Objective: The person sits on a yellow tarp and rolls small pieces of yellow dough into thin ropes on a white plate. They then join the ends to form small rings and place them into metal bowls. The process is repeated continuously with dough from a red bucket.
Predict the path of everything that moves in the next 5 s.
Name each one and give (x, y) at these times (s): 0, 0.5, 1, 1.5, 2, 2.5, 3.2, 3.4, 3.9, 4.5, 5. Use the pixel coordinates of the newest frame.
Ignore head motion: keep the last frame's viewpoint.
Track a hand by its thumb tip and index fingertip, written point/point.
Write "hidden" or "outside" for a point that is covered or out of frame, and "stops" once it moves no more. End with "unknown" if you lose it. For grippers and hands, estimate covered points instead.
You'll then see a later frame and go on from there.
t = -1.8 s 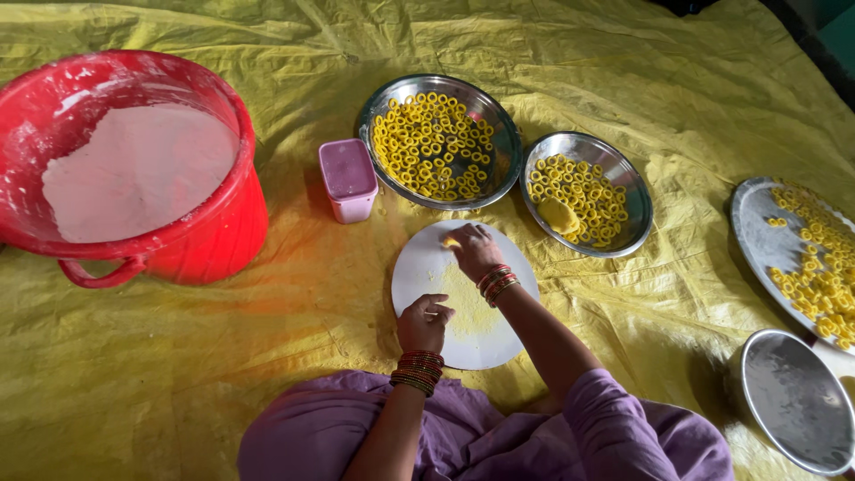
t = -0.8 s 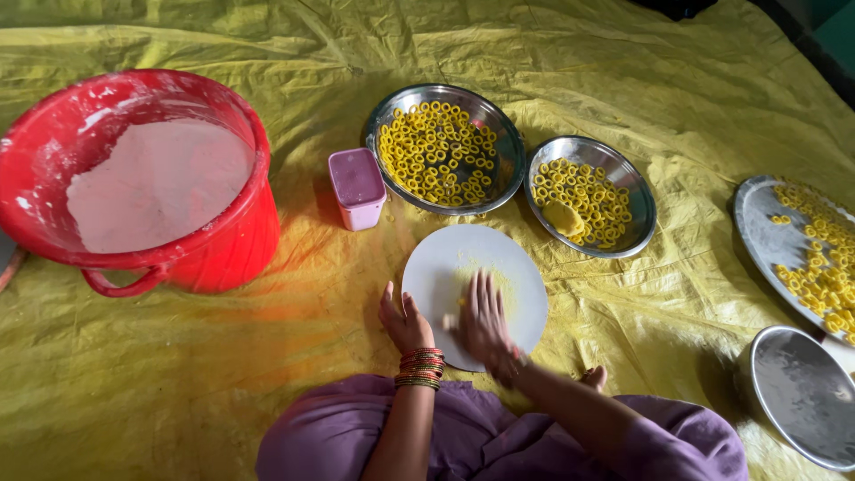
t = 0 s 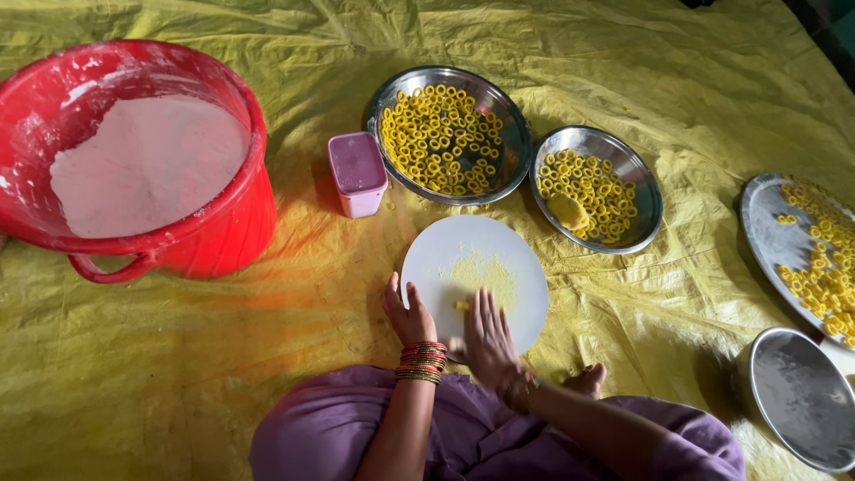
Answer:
small piece of yellow dough: (466, 306) (476, 312) (486, 318) (483, 315) hidden hidden hidden (470, 292) (484, 269) (488, 271) (472, 320)
left hand: (409, 284)/(393, 275) (405, 285)/(389, 276) (403, 284)/(386, 275) (397, 286)/(375, 278) (397, 284)/(374, 278) (397, 283)/(377, 278) (402, 282)/(382, 276) stops
right hand: (449, 351)/(476, 293) (454, 269)/(492, 235) (443, 373)/(451, 312) (445, 356)/(450, 304) (420, 281)/(455, 240) (435, 267)/(473, 228) (453, 259)/(495, 231) (441, 314)/(481, 280) (471, 261)/(513, 237) (477, 267)/(518, 242) (446, 364)/(467, 316)

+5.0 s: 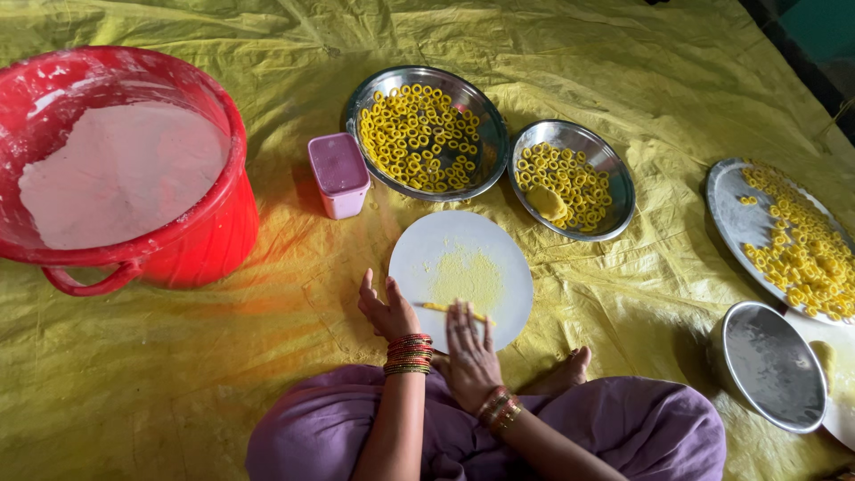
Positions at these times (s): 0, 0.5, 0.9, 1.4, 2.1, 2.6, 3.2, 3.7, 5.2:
small piece of yellow dough: (457, 313) (466, 301) (464, 285) (461, 310) (460, 323) (464, 310) (462, 313) (471, 288) (468, 306)
right hand: (433, 358)/(452, 310) (411, 309)/(438, 268) (418, 277)/(450, 240) (437, 345)/(444, 297) (427, 373)/(442, 319) (403, 331)/(425, 280) (397, 336)/(418, 283) (424, 282)/(459, 247) (448, 342)/(473, 300)

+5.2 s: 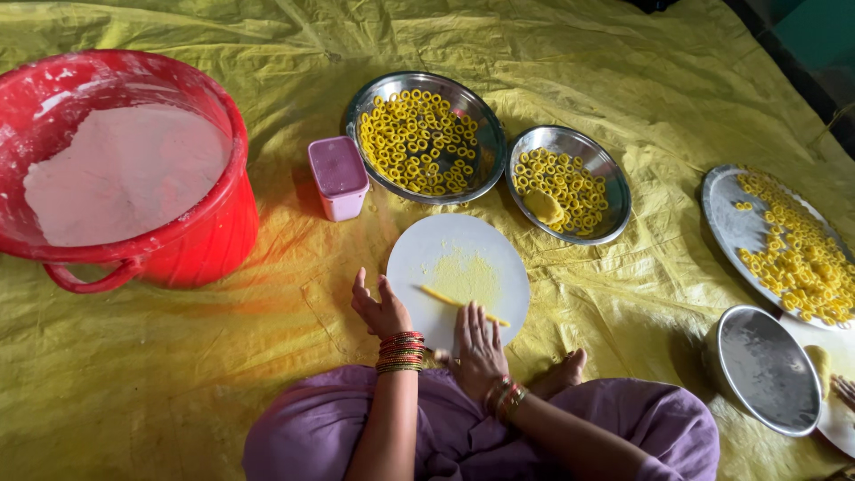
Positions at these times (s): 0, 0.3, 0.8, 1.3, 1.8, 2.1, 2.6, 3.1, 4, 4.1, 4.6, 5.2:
small piece of yellow dough: (464, 306) (468, 274) (457, 310) (462, 301) (469, 283) (465, 288) (465, 296) (466, 285) (456, 305) (459, 305) (451, 311) (455, 299)
left hand: (381, 277)/(361, 271) (378, 278)/(358, 272) (380, 277)/(359, 271) (380, 278)/(359, 272) (377, 277)/(358, 271) (380, 279)/(361, 272) (380, 278)/(361, 270) (378, 279)/(359, 273) (379, 278)/(363, 265) (381, 277)/(364, 261) (321, 270)/(310, 253) (345, 274)/(346, 269)
right hand: (443, 341)/(468, 300) (451, 278)/(485, 246) (460, 376)/(487, 324) (468, 350)/(494, 308) (466, 314)/(501, 277) (466, 317)/(498, 279) (443, 341)/(472, 298) (442, 317)/(477, 279) (427, 356)/(455, 307) (418, 348)/(445, 297) (391, 347)/(421, 298) (383, 295)/(412, 251)

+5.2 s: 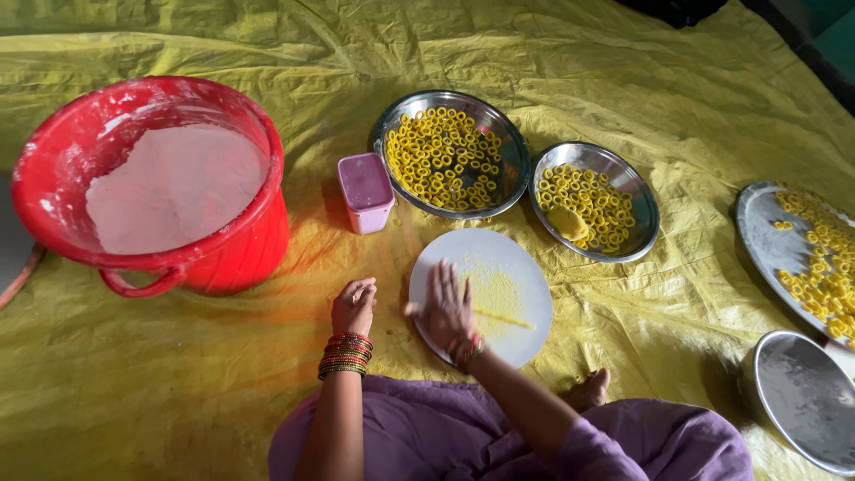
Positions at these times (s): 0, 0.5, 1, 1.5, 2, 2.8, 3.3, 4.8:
left hand: (372, 285)/(373, 280) (372, 285)/(374, 280) (375, 286)/(375, 282) (410, 288)/(407, 284) (409, 289)/(410, 281) (411, 292)/(409, 284) (410, 292)/(408, 283) (380, 278)/(395, 281)
right hand: (407, 307)/(437, 264) (411, 289)/(442, 250) (409, 294)/(440, 255) (415, 345)/(449, 301) (409, 349)/(444, 305) (430, 347)/(467, 305) (430, 348)/(466, 304) (410, 317)/(443, 275)

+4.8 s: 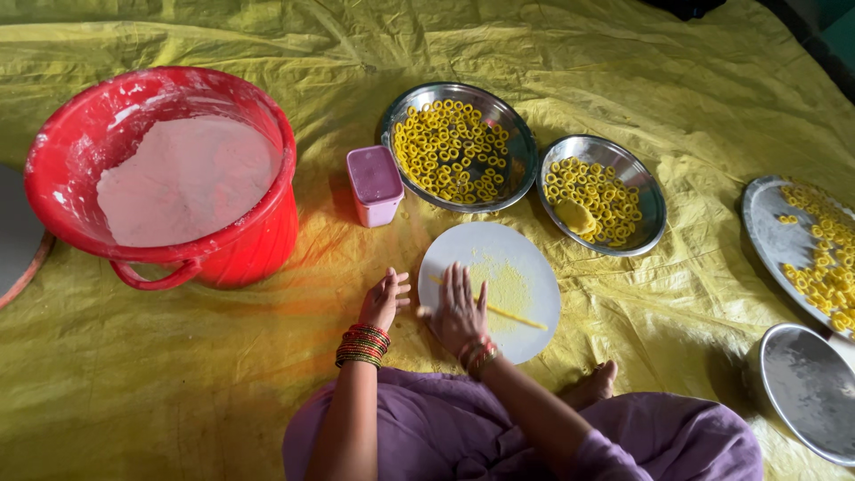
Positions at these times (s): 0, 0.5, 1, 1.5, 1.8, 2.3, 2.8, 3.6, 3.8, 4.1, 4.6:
small piece of yellow dough: (488, 306) (485, 320) (494, 303) (493, 298) (488, 311) (496, 292) (494, 298) (497, 288) (491, 310) (490, 311) (487, 321)
left hand: (389, 271)/(403, 275) (388, 268)/(403, 275) (388, 268)/(400, 274) (388, 270)/(400, 276) (388, 269)/(398, 275) (390, 270)/(402, 276) (392, 270)/(403, 277) (390, 271)/(400, 276) (391, 271)/(401, 277) (392, 272)/(401, 278) (440, 306)/(427, 287)
right hand: (419, 310)/(451, 269) (426, 357)/(455, 309) (445, 322)/(472, 279) (463, 314)/(497, 275) (458, 347)/(489, 304) (457, 287)/(489, 248) (445, 305)/(477, 267) (451, 293)/(482, 256) (451, 340)/(480, 295) (477, 350)/(508, 306) (469, 367)/(496, 320)

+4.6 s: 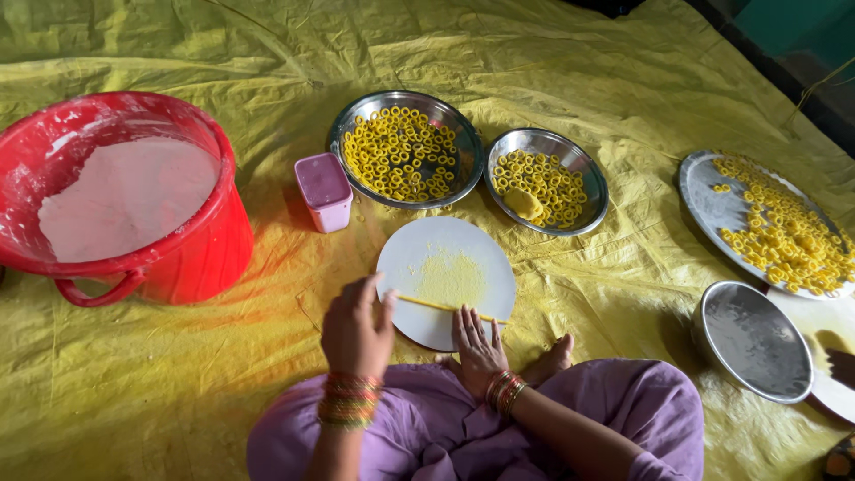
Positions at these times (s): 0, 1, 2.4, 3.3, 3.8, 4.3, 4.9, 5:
small piece of yellow dough: (450, 309) (454, 274) (452, 282) (442, 301) (437, 300) (452, 300) stops
left hand: (390, 292)/(377, 276) (422, 317)/(411, 302) (422, 319)/(413, 304) (415, 323)/(411, 307) (381, 285)/(386, 280) (414, 303)/(413, 297) (420, 286)/(416, 271) (425, 285)/(420, 269)
right hand: (436, 354)/(459, 307) (453, 283)/(484, 248) (436, 311)/(455, 269) (457, 318)/(476, 276) (458, 292)/(467, 268) (425, 315)/(422, 293) (431, 305)/(431, 293) (433, 305)/(431, 292)

